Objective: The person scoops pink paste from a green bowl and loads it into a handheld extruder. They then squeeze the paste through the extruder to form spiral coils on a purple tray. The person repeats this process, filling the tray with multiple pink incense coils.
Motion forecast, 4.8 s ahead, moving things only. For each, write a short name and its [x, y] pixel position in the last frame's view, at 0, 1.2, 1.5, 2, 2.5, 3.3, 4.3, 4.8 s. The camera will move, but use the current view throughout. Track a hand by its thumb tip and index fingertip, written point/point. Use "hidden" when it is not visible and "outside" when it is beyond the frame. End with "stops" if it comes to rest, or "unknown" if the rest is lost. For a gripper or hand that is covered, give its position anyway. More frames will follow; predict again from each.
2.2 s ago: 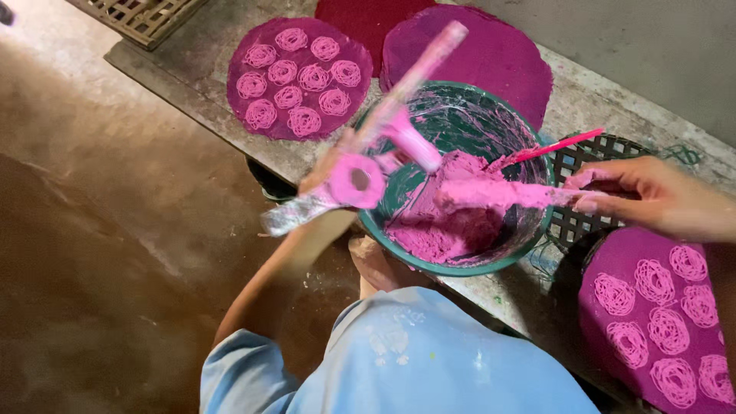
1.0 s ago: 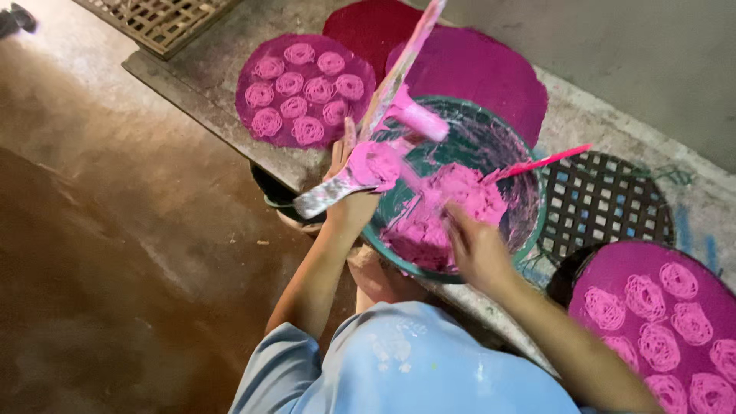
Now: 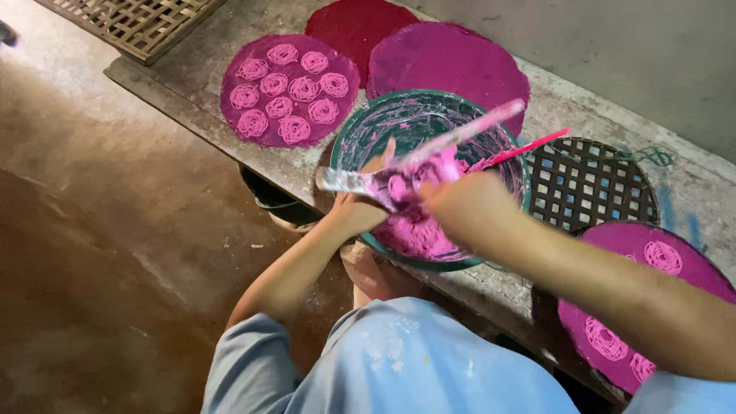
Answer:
handheld lever extruder: [405, 178] [370, 143] [400, 150] [390, 148] [378, 141] [395, 144] [402, 157] [414, 166]
wooden spatula: [423, 190] [437, 186] [421, 160] [426, 186] [425, 201] [425, 205] [458, 198] [468, 197]
left hand: [406, 196]/[391, 136] [387, 169]/[367, 132] [411, 176]/[399, 155] [402, 176]/[394, 149] [394, 173]/[386, 139] [398, 154]/[368, 103] [406, 170]/[377, 111] [415, 183]/[380, 119]
right hand: [441, 208]/[443, 200] [466, 227]/[461, 234] [441, 210]/[446, 205] [445, 216]/[436, 225] [458, 219]/[451, 228] [455, 234]/[450, 212] [498, 216]/[476, 209] [500, 209]/[493, 194]

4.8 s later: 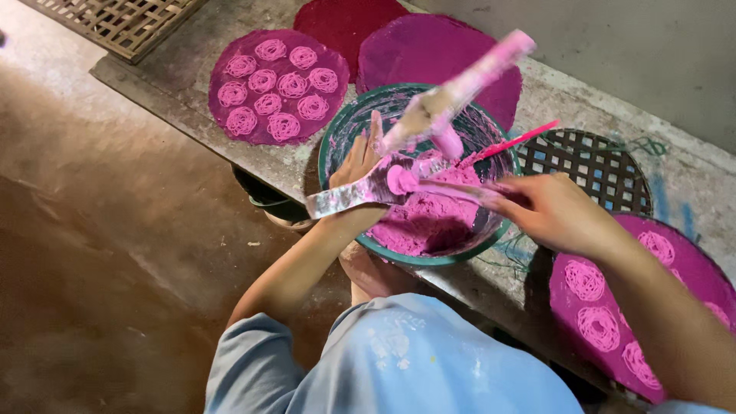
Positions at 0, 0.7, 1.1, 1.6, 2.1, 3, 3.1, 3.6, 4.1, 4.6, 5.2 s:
handheld lever extruder: [405, 161] [379, 183] [386, 161] [400, 130] [408, 148] [372, 182] [313, 144] [494, 226] [585, 335] [700, 336] [625, 351]
wooden spatula: [460, 191] [477, 113] [475, 132] [459, 168] [438, 180] [395, 203] [427, 194] [438, 212] [449, 230] stops
left hand: [407, 178]/[369, 113] [344, 224]/[358, 194] [351, 211]/[359, 217] [405, 180]/[409, 180] [407, 208]/[404, 183] [366, 205]/[370, 169] [322, 174]/[322, 155] [423, 273]/[455, 261] [522, 342]/[542, 314] [610, 329]/[619, 301] [591, 369]/[604, 339]
right hand: [492, 202]/[485, 187] [555, 141]/[537, 117] [526, 163]/[507, 134] [460, 189]/[462, 168] [469, 190]/[459, 163] [447, 227]/[431, 200] [484, 232]/[467, 202] [620, 213]/[587, 138] outside outside [659, 408]/[668, 345]

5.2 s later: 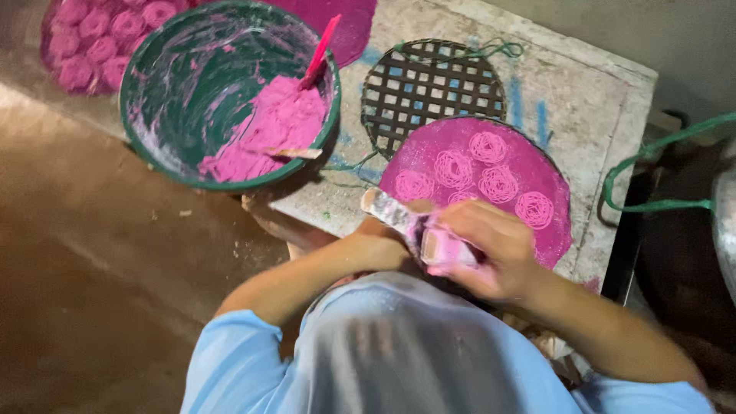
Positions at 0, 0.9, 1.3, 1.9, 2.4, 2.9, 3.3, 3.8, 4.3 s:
handheld lever extruder: [437, 239] [598, 293] [544, 227] [477, 205] [471, 190] [459, 167] [454, 164] [449, 170] [481, 200]
round purple tray with pink coils: [477, 198] [463, 211] [440, 208] [468, 200] stops
left hand: [431, 264]/[444, 236] [446, 121]/[459, 116] [349, 195]/[354, 190] [374, 184]/[370, 150] [394, 110]/[417, 97] [384, 95]/[398, 90] [372, 82]/[391, 86] [402, 138]/[414, 154] [381, 151]/[401, 127]
right hand: [434, 278]/[440, 221] [529, 340]/[555, 303] [557, 289]/[510, 257] [531, 245]/[485, 242] [538, 227]/[515, 251] [501, 199]/[490, 235] [496, 194]/[491, 231] [494, 188]/[473, 191] [537, 238]/[490, 249]

